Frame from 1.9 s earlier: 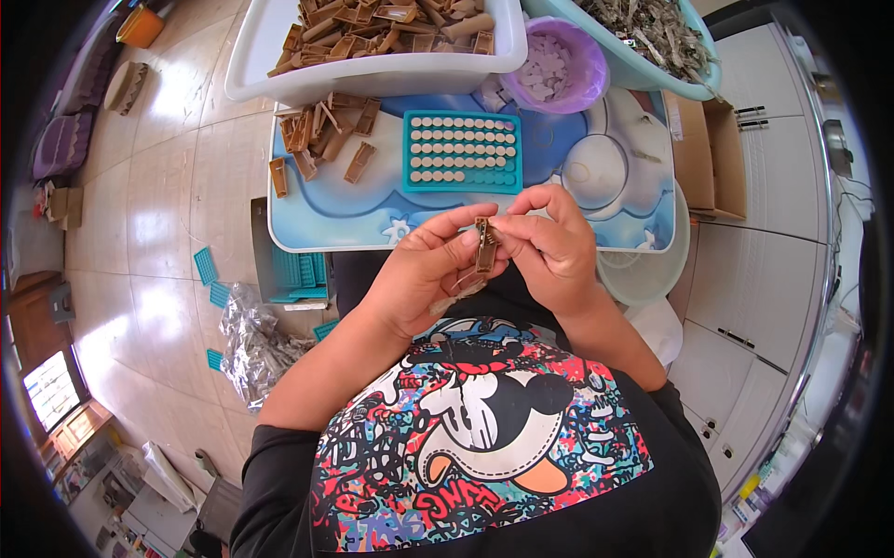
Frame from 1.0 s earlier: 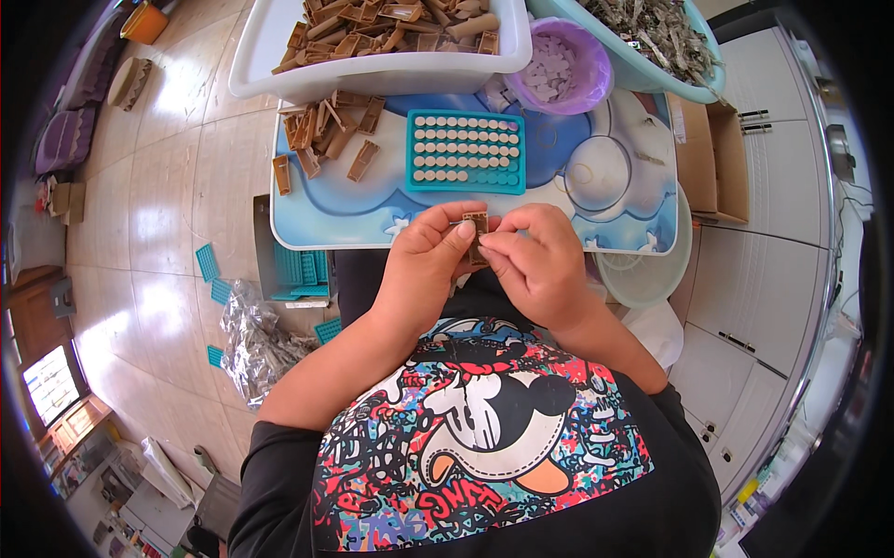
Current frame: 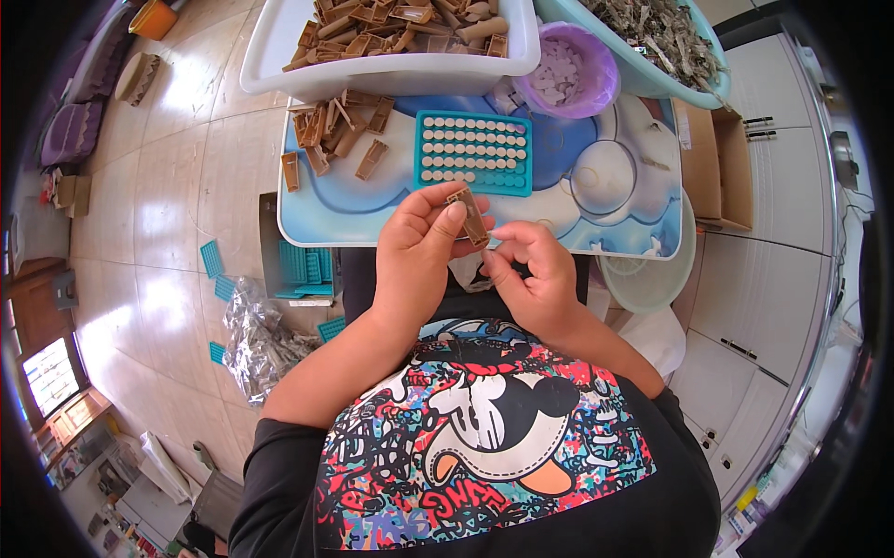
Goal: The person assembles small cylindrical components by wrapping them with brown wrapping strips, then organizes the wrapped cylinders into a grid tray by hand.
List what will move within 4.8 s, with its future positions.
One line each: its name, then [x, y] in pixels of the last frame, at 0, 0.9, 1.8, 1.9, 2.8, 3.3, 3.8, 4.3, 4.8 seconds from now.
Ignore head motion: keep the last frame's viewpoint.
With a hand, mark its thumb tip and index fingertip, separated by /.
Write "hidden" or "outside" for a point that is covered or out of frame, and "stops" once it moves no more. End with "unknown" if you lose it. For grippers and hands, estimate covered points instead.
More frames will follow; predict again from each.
brown plastic casing half: [469, 218] [450, 228] [446, 218] [446, 217] [445, 217] [443, 221] [417, 221] [409, 217] [446, 227]
rounded brown plastic cover: hidden hidden hidden hidden hidden hidden hidden [365, 109] [561, 201]
bundled wire LED light string: [478, 283] [447, 275] [448, 270] [448, 270] [446, 268] [445, 269] [424, 269] [418, 269] [447, 285]
silver button battery: hidden hidden hidden hidden [453, 186] [442, 203] hidden hidden hidden
left hand: [457, 202]/[464, 188] [440, 209]/[453, 200] [434, 202]/[450, 195] [435, 201]/[451, 194] [435, 201]/[451, 194] [434, 202]/[450, 195] [407, 199]/[425, 193] [398, 195]/[418, 191] [440, 200]/[456, 195]
right hand: [486, 259]/[498, 234] [486, 182]/[487, 169] [471, 183]/[476, 174] [472, 184]/[477, 175] [464, 191]/[467, 183] [455, 205]/[460, 197] [414, 168]/[423, 151] [386, 112]/[384, 101] [574, 182]/[565, 168]

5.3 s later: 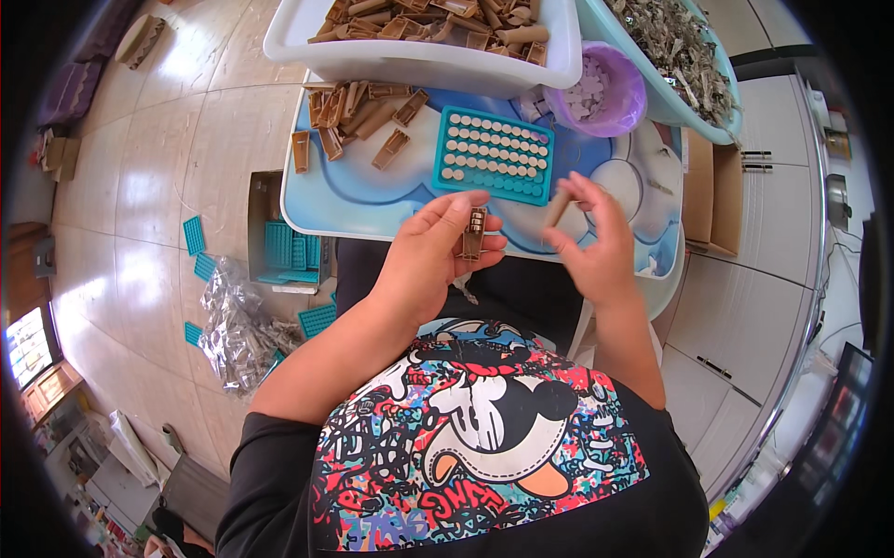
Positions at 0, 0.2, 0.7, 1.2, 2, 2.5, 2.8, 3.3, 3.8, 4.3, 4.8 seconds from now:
brown plastic casing half: [474, 233] [475, 234] [475, 235] [500, 234] [504, 230] [494, 226] [484, 232] [487, 239] [490, 240] [494, 240] [504, 251]
rounded brown plastic cover: [557, 208] [493, 234] [481, 234] [500, 232] [504, 229] [496, 224] [485, 231] [487, 237] [490, 239] [494, 240] [504, 251]
small clear plastic tab: hidden hidden hidden hidden hidden hidden [587, 99] [509, 226] [508, 229] [514, 229] hidden
left hand: [461, 197]/[486, 199] [450, 193]/[490, 199] [467, 204]/[493, 201] [507, 249]/[499, 207] [503, 240]/[514, 204] [491, 218]/[502, 202] [478, 206]/[493, 201] [478, 209]/[497, 209] [487, 211]/[501, 211] [490, 212]/[505, 212] [498, 224]/[511, 220]
right hand: [548, 233]/[576, 178] [493, 268]/[509, 193] [480, 264]/[493, 190] [513, 240]/[513, 208] [603, 107]/[605, 95] [585, 83]/[587, 77] [597, 116]/[594, 100] [522, 232]/[530, 223] [516, 242]/[525, 230] [524, 238]/[531, 229] [531, 248]/[539, 231]

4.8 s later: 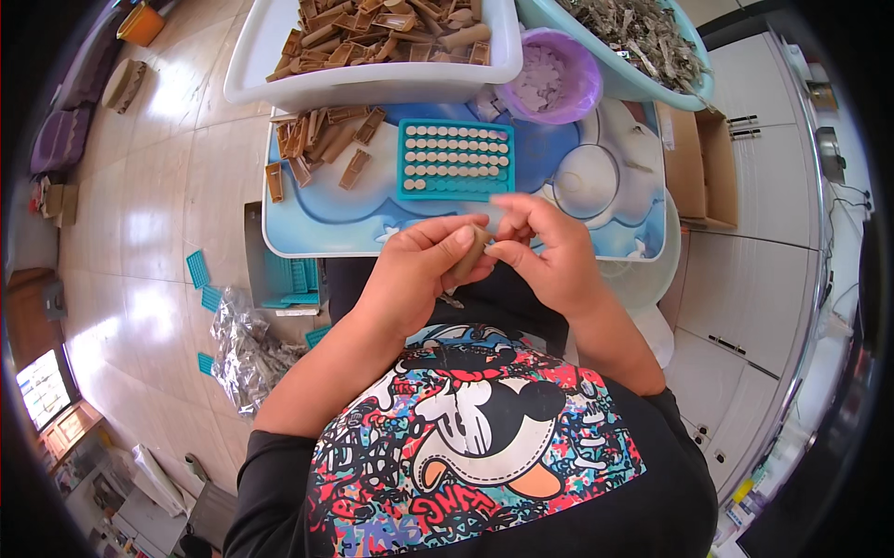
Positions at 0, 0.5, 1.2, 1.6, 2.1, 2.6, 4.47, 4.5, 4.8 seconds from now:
brown plastic casing half: [471, 252] [639, 294] hidden hidden hidden hidden hidden hidden hidden
brown plastic casing half: [355, 169] [355, 169] [355, 169] [357, 170] [341, 177] [389, 234] [446, 249] stops
rounded brown plastic cover: [471, 252] [639, 294] hidden hidden hidden hidden hidden hidden hidden
bundled wire LED light string: hidden hidden hidden hidden hidden [641, 137] [451, 309] stops
left hand: [461, 227]/[477, 221] [341, 185]/[338, 178] [347, 166]/[333, 150] [359, 172]/[346, 151] [344, 174]/[345, 161] [384, 206]/[404, 206] [424, 214]/[464, 205] [427, 216]/[467, 205] [431, 218]/[463, 202]
right hand: [496, 246]/[501, 228] [651, 284]/[644, 288] [566, 258]/[578, 248] [562, 270]/[570, 264] [671, 210]/[675, 203] [633, 140]/[646, 136] [466, 237]/[471, 231] stops

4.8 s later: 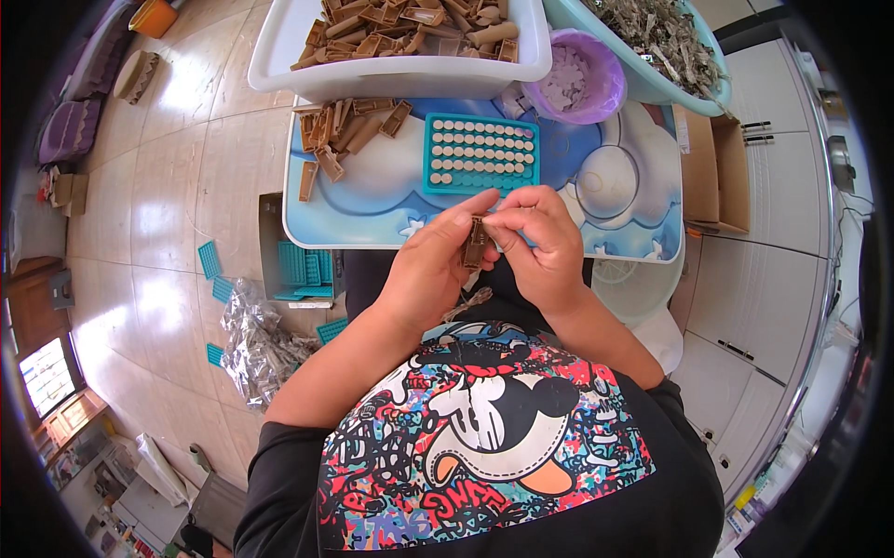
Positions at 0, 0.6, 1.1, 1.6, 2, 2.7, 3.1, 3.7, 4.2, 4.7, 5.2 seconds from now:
brown plastic casing half: [475, 243] [464, 230] stops
bundled wire LED light string: [478, 297] [458, 297] hidden hidden hidden hidden hidden hidden hidden hidden hidden
silver button battery: hidden hidden hidden hidden hidden [520, 159] [464, 211] hidden hidden hidden hidden
silver button battery: hidden hidden hidden hidden hidden hidden hidden [508, 171] [460, 209] hidden hidden
silver button battery: hidden hidden hidden hidden hidden hidden hidden hidden hidden [498, 177] [461, 209]
left hand: [458, 212]/[489, 198] [452, 206]/[469, 191] [450, 201]/[459, 187] [447, 203]/[456, 188] [446, 207]/[457, 190] [452, 210]/[460, 202] stops
right hand: [492, 227]/[497, 223] [464, 265]/[491, 251] [474, 258]/[490, 240] [476, 260]/[474, 242] [468, 260]/[466, 240] [526, 171]/[530, 163] [476, 217]/[487, 211] [515, 178]/[522, 169] [471, 221]/[477, 213] [506, 179]/[513, 173] [470, 214]/[480, 208]

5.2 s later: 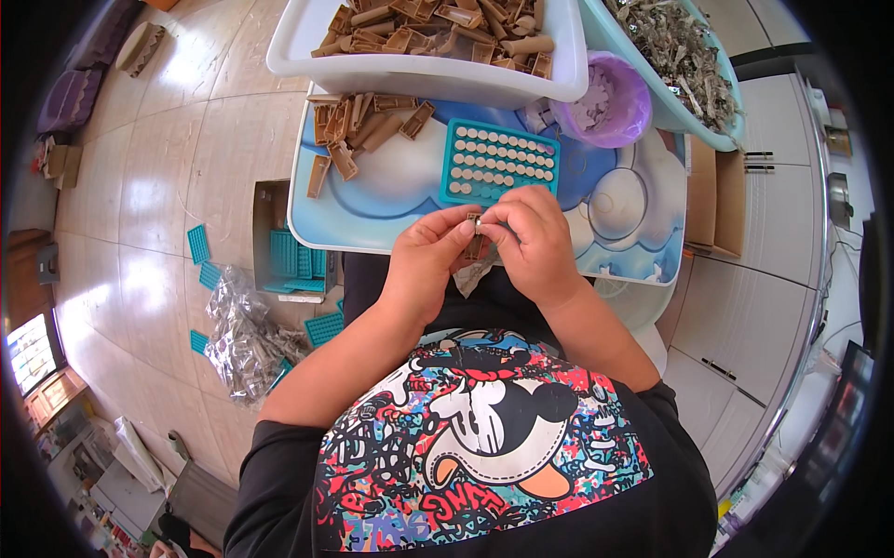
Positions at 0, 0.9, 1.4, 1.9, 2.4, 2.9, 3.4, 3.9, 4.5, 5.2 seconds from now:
brown plastic casing half: [474, 237] [463, 235] [472, 240] [492, 253] [488, 244] [496, 237] [503, 256] [504, 247] [509, 250] [526, 253]
rounded brown plastic cover: hidden [457, 16] [535, 65] [585, 224] [591, 233] [597, 241] [531, 254] [529, 250] [512, 245] [526, 252]
left hand: [468, 221]/[477, 212] [462, 222]/[469, 208] [470, 243]/[478, 226] [498, 241]/[508, 221] [473, 213]/[495, 208] [481, 213]/[500, 200] [501, 240]/[513, 223] [489, 227]/[509, 209] [514, 248]/[517, 213] [514, 265]/[517, 254]
right hand: [486, 227]/[498, 222] [495, 34]/[486, 17] [555, 52]/[549, 50] [573, 222]/[580, 201] [571, 246]/[583, 206] [590, 255]/[593, 229] [527, 268]/[530, 218] [514, 282]/[545, 223] [503, 288]/[526, 232] [545, 247]/[541, 234]

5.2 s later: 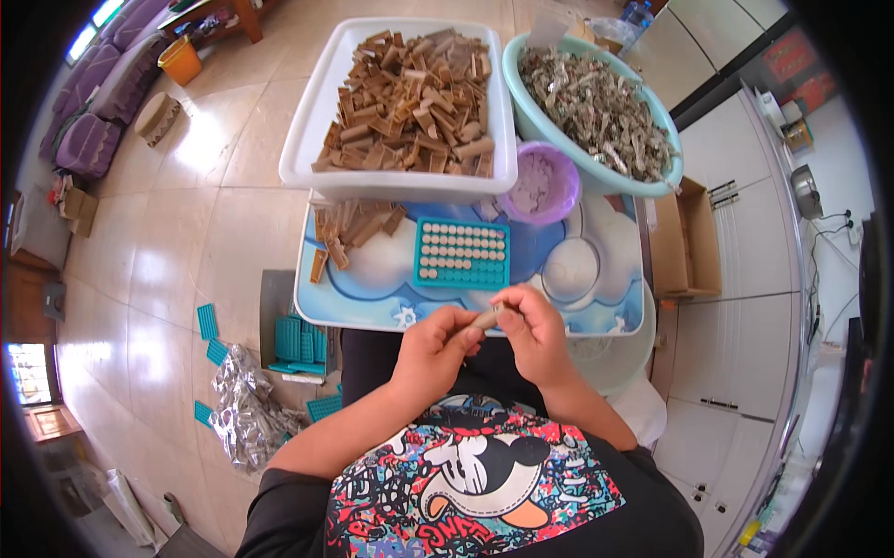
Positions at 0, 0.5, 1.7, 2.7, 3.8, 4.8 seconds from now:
brown plastic casing half: [485, 321] [468, 316] [460, 318] [464, 323] hidden hidden
rounded brown plastic cover: [485, 319] [468, 315] [460, 318] [464, 323] hidden hidden
left hand: [476, 332]/[480, 323] [464, 308]/[477, 301] [450, 298]/[472, 303] [458, 306]/[476, 306] [386, 242]/[387, 222] [397, 250]/[397, 239]
right hand: [497, 313]/[495, 303] [510, 283]/[508, 266] [486, 315]/[489, 309] [482, 319]/[488, 313] [627, 342]/[629, 346] [626, 121]/[627, 118]

